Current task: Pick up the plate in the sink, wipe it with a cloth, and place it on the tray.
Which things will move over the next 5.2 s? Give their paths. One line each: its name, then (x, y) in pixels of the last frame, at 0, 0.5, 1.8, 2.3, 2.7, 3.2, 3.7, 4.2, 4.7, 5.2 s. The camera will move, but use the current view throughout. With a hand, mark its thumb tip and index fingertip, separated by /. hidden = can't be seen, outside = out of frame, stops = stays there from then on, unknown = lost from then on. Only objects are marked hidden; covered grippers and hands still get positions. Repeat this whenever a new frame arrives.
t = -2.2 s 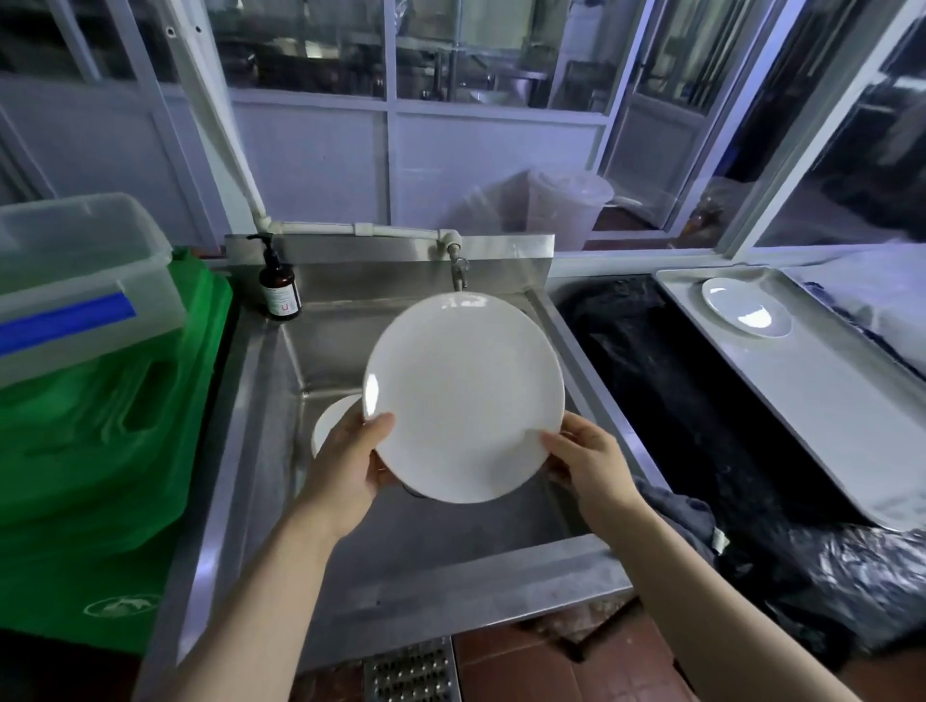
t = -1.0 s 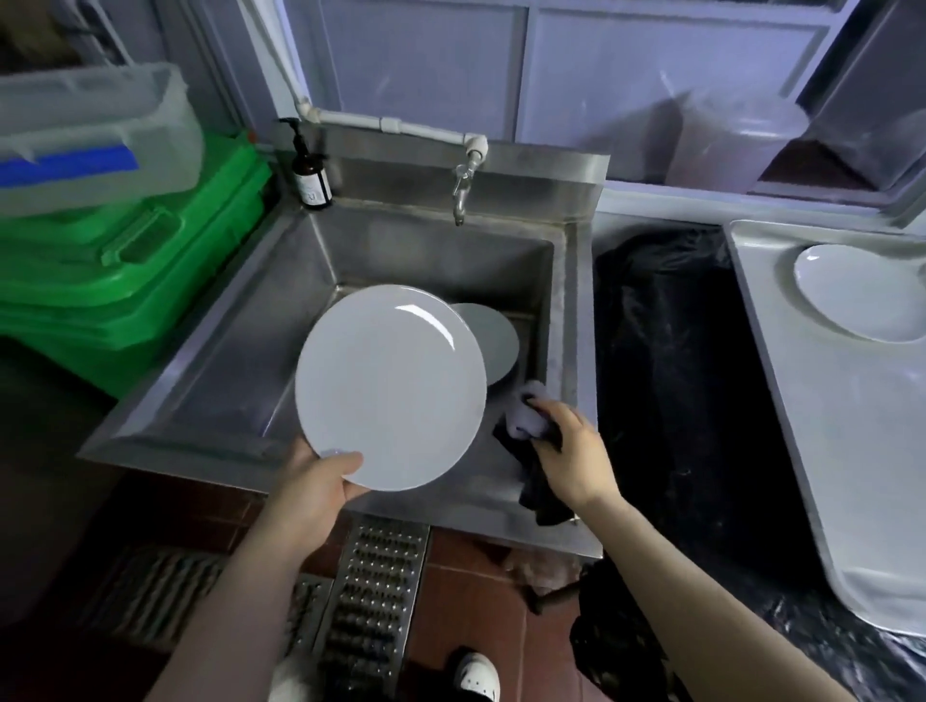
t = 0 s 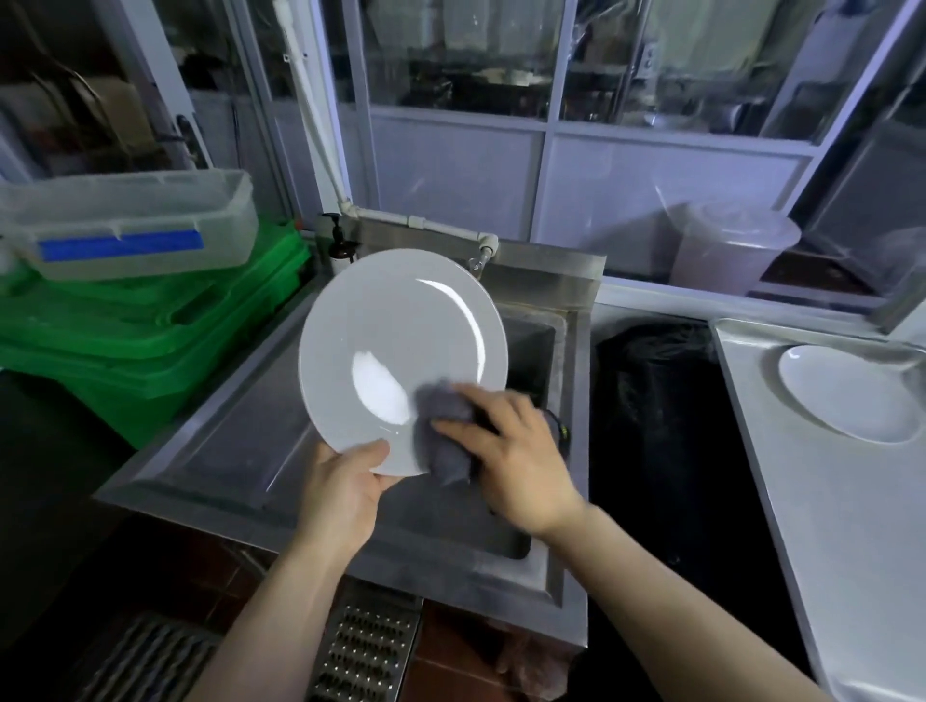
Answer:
white round plate: (402, 360) (436, 348) (412, 366) (349, 320) (276, 307) (235, 309) (231, 281) (232, 283) (297, 280) (353, 236)
dark grey cloth: (454, 431) (463, 422) (404, 346) (156, 308) (254, 229) (178, 238) (70, 291) (165, 319) (240, 202) (273, 222)
left hand: (388, 446)/(383, 392) (416, 437)/(413, 376) (394, 445)/(398, 388) (303, 386)/(299, 376) (242, 374)/(264, 330) (215, 373)/(224, 317) (194, 368)/(222, 320) (189, 303)/(237, 301) (270, 321)/(290, 300) (297, 286)/(316, 245)
right hand: (471, 443)/(440, 416) (486, 431)/(448, 400) (451, 361)/(432, 312) (251, 352)/(222, 311) (348, 261)/(342, 212) (288, 276)/(274, 231) (179, 338)/(159, 310) (253, 348)/(231, 343) (336, 247)/(327, 196) (345, 202)/(358, 212)

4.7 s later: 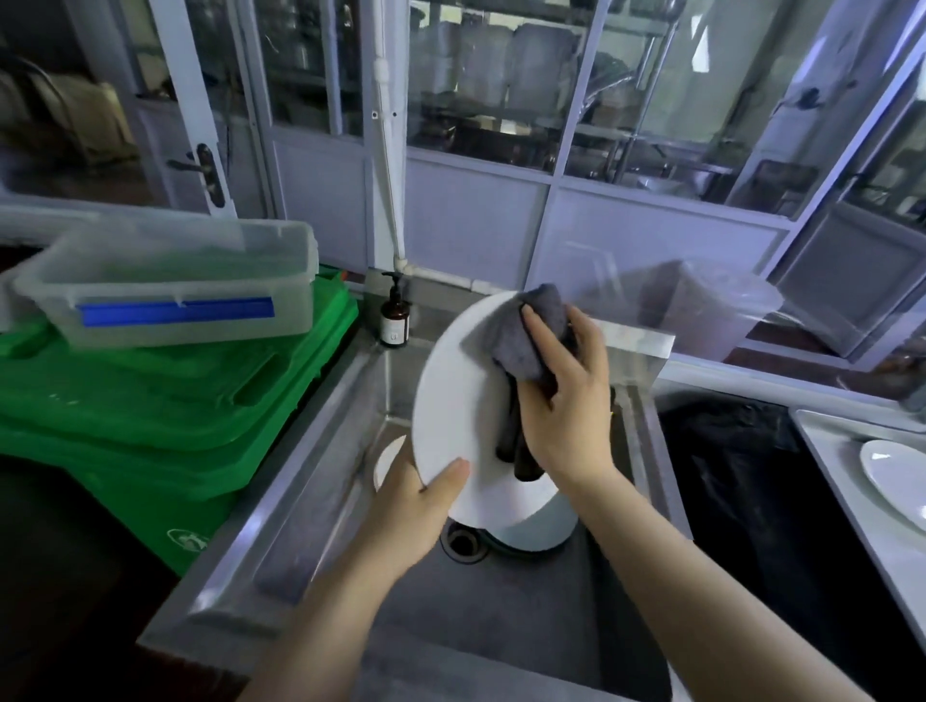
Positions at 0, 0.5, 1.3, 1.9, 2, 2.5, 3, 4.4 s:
white round plate: (489, 410) (558, 362) (503, 374) (490, 382) (479, 375) (453, 399) (445, 392) (367, 389)
dark grey cloth: (525, 359) (571, 412) (600, 470) (572, 343) (552, 323) (472, 313) (426, 371) (412, 444)
left hand: (462, 463)/(475, 432) (470, 408)/(507, 366) (439, 387)/(456, 371) (498, 462)/(488, 456) (494, 460)/(471, 459) (470, 450)/(457, 463) (458, 452)/(455, 413) (363, 444)/(359, 392)
right hand: (530, 370)/(526, 312) (575, 333)/(561, 333) (587, 380)/(543, 362) (568, 326)/(570, 300) (547, 322)/(538, 263) (485, 329)/(455, 276) (460, 394)/(407, 352) (454, 465)/(387, 425)

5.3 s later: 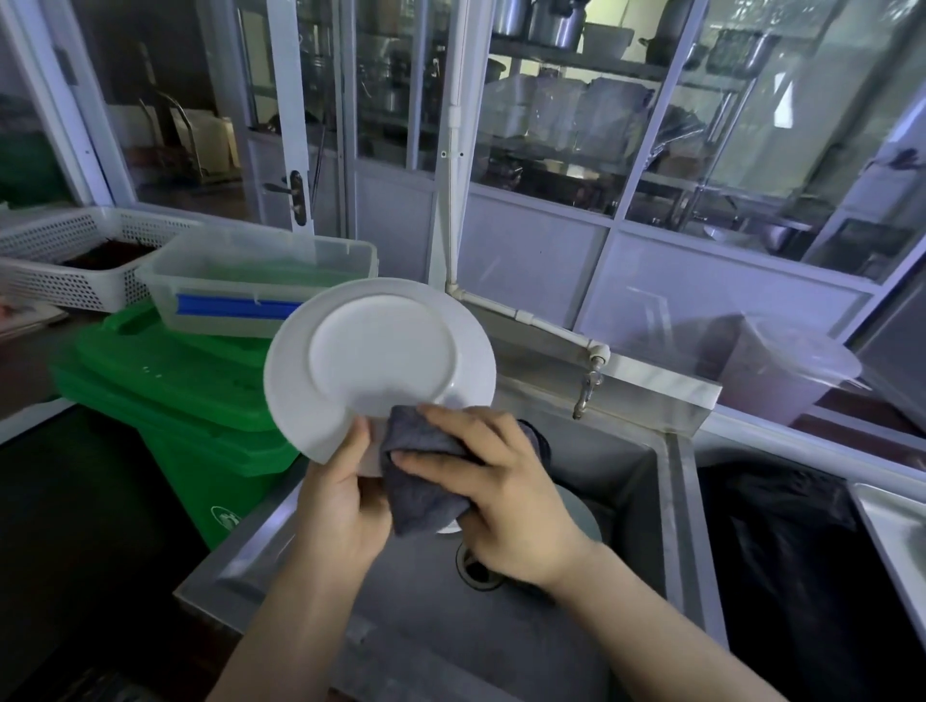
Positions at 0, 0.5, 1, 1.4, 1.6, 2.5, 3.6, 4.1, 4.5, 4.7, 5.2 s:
white round plate: (379, 375) (407, 379) (454, 356) (486, 341) (489, 301) (483, 263) (463, 287) (529, 299) (568, 305) (560, 307) (519, 322)
dark grey cloth: (427, 470) (510, 471) (557, 443) (591, 418) (573, 410) (592, 326) (528, 332) (524, 407) (552, 413) (565, 431) (624, 447)
left hand: (362, 416)/(400, 396) (375, 413)/(387, 371) (338, 385)/(395, 381) (411, 332)/(431, 326) (430, 327)/(446, 302) (471, 325)/(478, 285) (462, 349)/(480, 336) (460, 394)/(521, 340) (507, 333)/(484, 245) (465, 306)/(489, 321) (476, 413)/(503, 360)
right hand: (468, 490)/(403, 445) (522, 382)/(475, 384) (542, 355)/(516, 349) (583, 320)/(552, 318) (573, 329)/(534, 332) (570, 340)/(597, 275) (531, 361)/(517, 298) (527, 312)/(517, 301) (606, 353)/(569, 322) (605, 370)/(570, 340) (641, 393)/(635, 398)

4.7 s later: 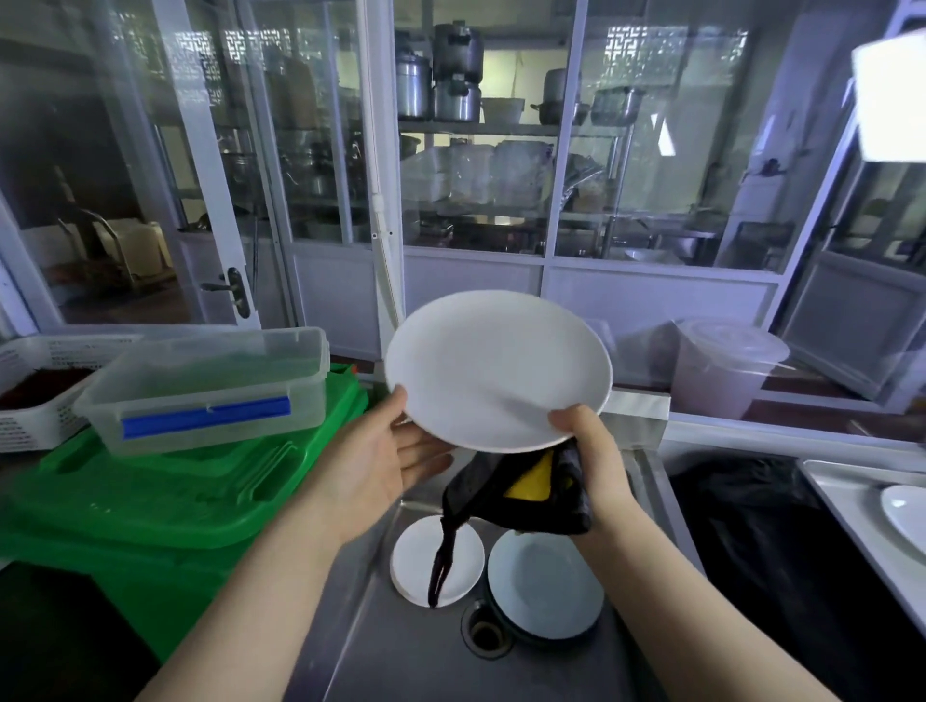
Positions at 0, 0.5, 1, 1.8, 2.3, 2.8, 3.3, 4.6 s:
white round plate: (498, 371) (464, 389) (515, 427) (474, 404) (512, 480) (523, 528) (531, 577) outside
dark grey cloth: (521, 489) (581, 486) (563, 386) (507, 471) (629, 496) outside outside outside
left hand: (411, 388)/(438, 394) (443, 484)/(458, 428) (489, 520)/(505, 508) (456, 507)/(477, 438) (491, 565)/(500, 515) (488, 597)/(508, 559) (480, 639)/(501, 598) (805, 559)/(823, 531)
right hand: (547, 421)/(514, 396) (588, 430)/(586, 434) (555, 390)/(557, 352) (532, 501)/(492, 461) (649, 532)/(619, 482) outside outside outside

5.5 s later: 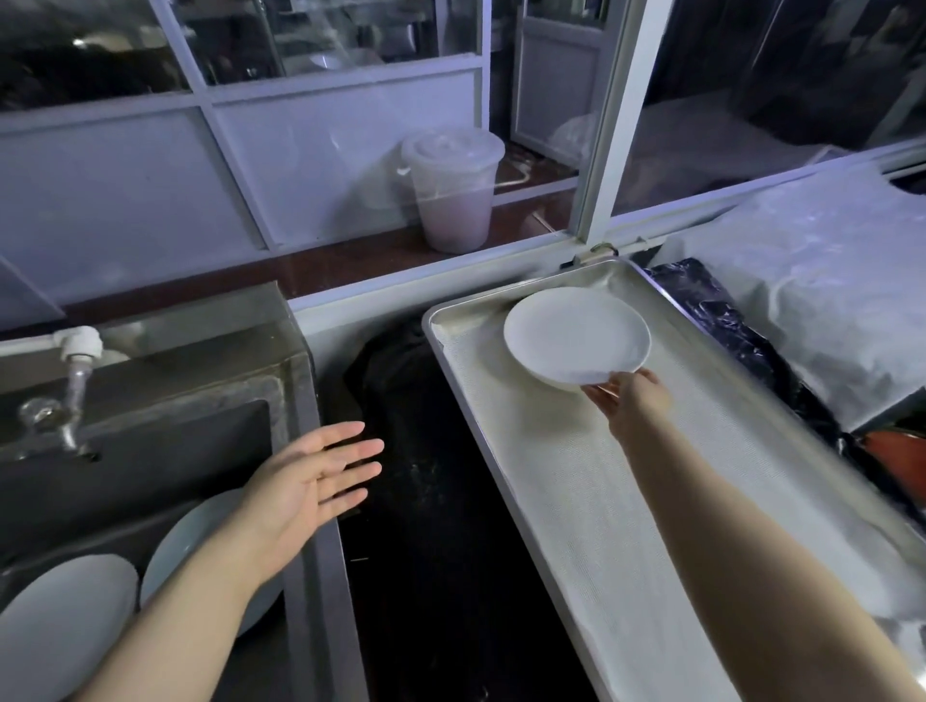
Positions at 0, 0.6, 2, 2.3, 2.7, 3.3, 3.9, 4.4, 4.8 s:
white round plate: (61, 625) (61, 625) (61, 625) (61, 625) (61, 625) (61, 625) (63, 625) outside outside
left hand: (343, 457)/(364, 427) (334, 469)/(355, 439) outside outside outside outside outside outside outside
right hand: (608, 388)/(614, 368) (615, 379)/(613, 376) (131, 652)/(127, 655) outside outside (77, 661)/(87, 677) (86, 669)/(100, 643) outside/(13, 683) outside

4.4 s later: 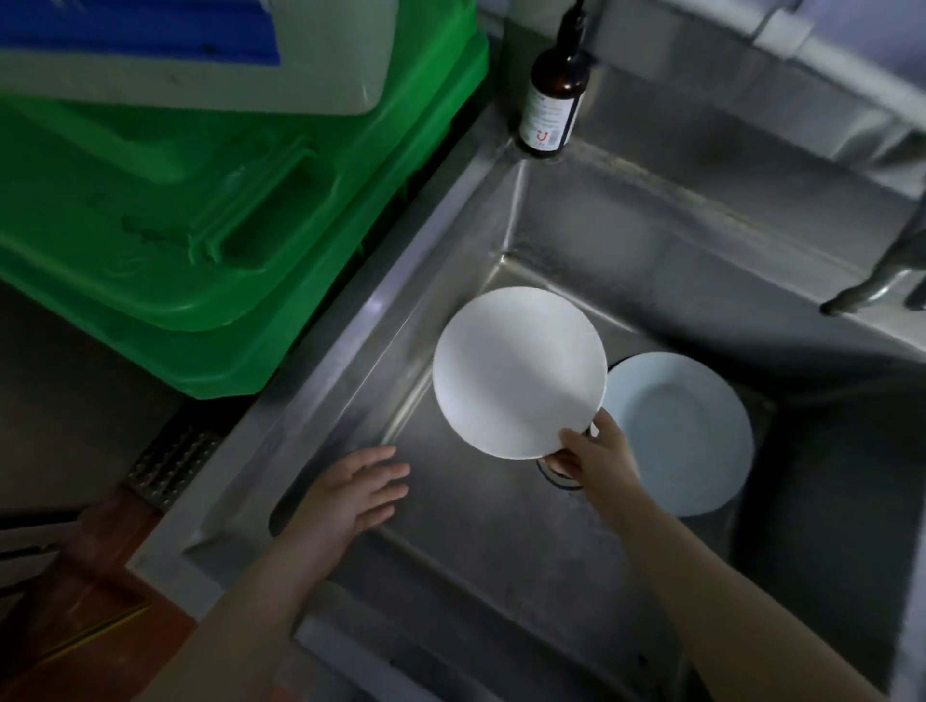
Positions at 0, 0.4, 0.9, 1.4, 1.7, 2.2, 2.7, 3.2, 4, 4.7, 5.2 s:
white round plate: (519, 372) (500, 400) (526, 545) (636, 662) outside outside outside outside outside outside outside
left hand: (384, 472)/(394, 453) (384, 435)/(391, 412) (346, 504)/(361, 477) (457, 550)/(460, 565) (488, 668)/(510, 685) outside outside outside unknown
right hand: (566, 440)/(565, 416) (570, 494)/(569, 470) (656, 695)/outside outside outside outside outside outside unknown

